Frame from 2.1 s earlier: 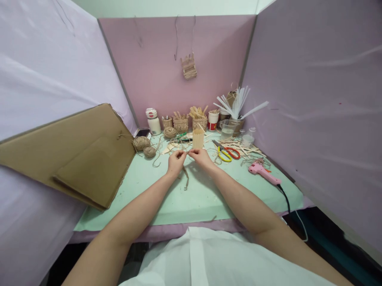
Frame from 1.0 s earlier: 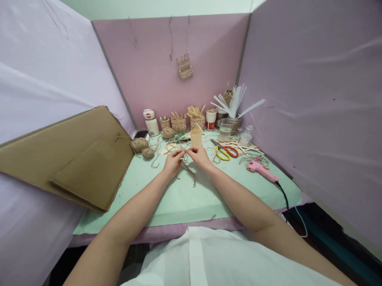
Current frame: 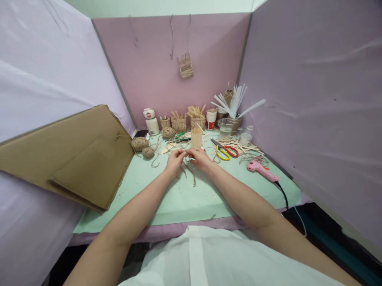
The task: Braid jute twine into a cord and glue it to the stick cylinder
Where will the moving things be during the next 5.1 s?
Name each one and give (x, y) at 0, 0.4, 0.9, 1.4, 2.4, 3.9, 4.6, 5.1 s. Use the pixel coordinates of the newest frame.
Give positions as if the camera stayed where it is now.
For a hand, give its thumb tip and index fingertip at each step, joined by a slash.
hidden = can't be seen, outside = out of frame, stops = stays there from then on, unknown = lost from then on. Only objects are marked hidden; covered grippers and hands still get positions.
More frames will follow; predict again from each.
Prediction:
right hand: (186, 151)/(187, 152) (189, 149)/(190, 152) (193, 144)/(194, 146) (186, 151)/(183, 152) (214, 134)/(212, 137) (186, 150)/(188, 153) (191, 150)/(191, 153) (193, 148)/(189, 140)

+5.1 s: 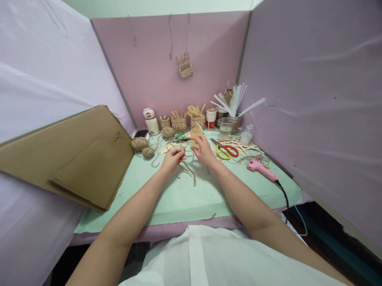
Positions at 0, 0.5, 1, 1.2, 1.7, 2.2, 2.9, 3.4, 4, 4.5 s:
right hand: (193, 148)/(189, 139) (189, 149)/(187, 150) (185, 148)/(186, 151) (186, 149)/(186, 149) (189, 152)/(188, 152) (190, 152)/(192, 154) (188, 153)/(190, 156) stops

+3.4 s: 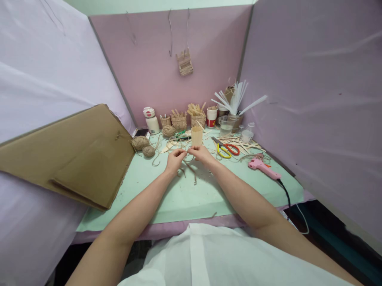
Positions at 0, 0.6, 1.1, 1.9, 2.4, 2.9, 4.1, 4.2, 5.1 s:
left hand: (186, 153)/(187, 153) (186, 152)/(186, 154) (187, 153)/(188, 153) (185, 155)/(187, 154) (186, 155)/(187, 153) (187, 154)/(185, 151) (187, 153)/(183, 150) (187, 153)/(183, 150) (186, 151)/(179, 148)

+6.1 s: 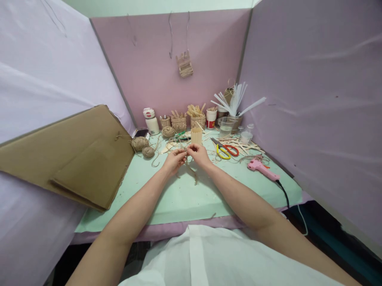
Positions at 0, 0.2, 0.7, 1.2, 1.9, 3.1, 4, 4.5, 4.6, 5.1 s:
right hand: (188, 149)/(187, 150) (187, 150)/(187, 151) (194, 145)/(195, 149) (190, 144)/(192, 147) (190, 147)/(189, 149) (187, 150)/(187, 152) (186, 149)/(190, 151) (188, 149)/(188, 152) stops

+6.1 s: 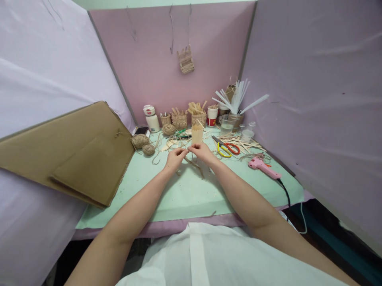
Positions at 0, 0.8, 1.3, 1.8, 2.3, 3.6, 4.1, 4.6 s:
left hand: (188, 150)/(188, 154) (188, 149)/(186, 152) (188, 149)/(186, 149) (188, 149)/(186, 149) (193, 154)/(190, 156) (169, 138)/(169, 140) (182, 147)/(184, 147) (186, 149)/(186, 150)
right hand: (188, 148)/(190, 151) (187, 147)/(188, 150) (188, 146)/(189, 147) (187, 147)/(187, 148) (195, 144)/(199, 145) (206, 134)/(205, 137) (190, 144)/(186, 141) (190, 146)/(190, 150)

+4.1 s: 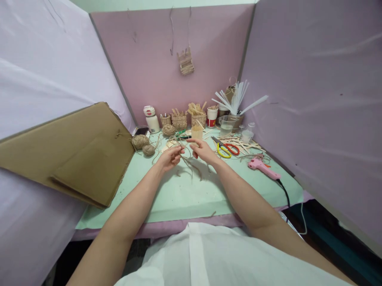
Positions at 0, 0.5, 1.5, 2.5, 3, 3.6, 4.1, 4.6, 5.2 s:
right hand: (190, 145)/(186, 141) (190, 146)/(190, 151) (188, 151)/(185, 148) (187, 148)/(189, 148) (187, 148)/(188, 150) stops

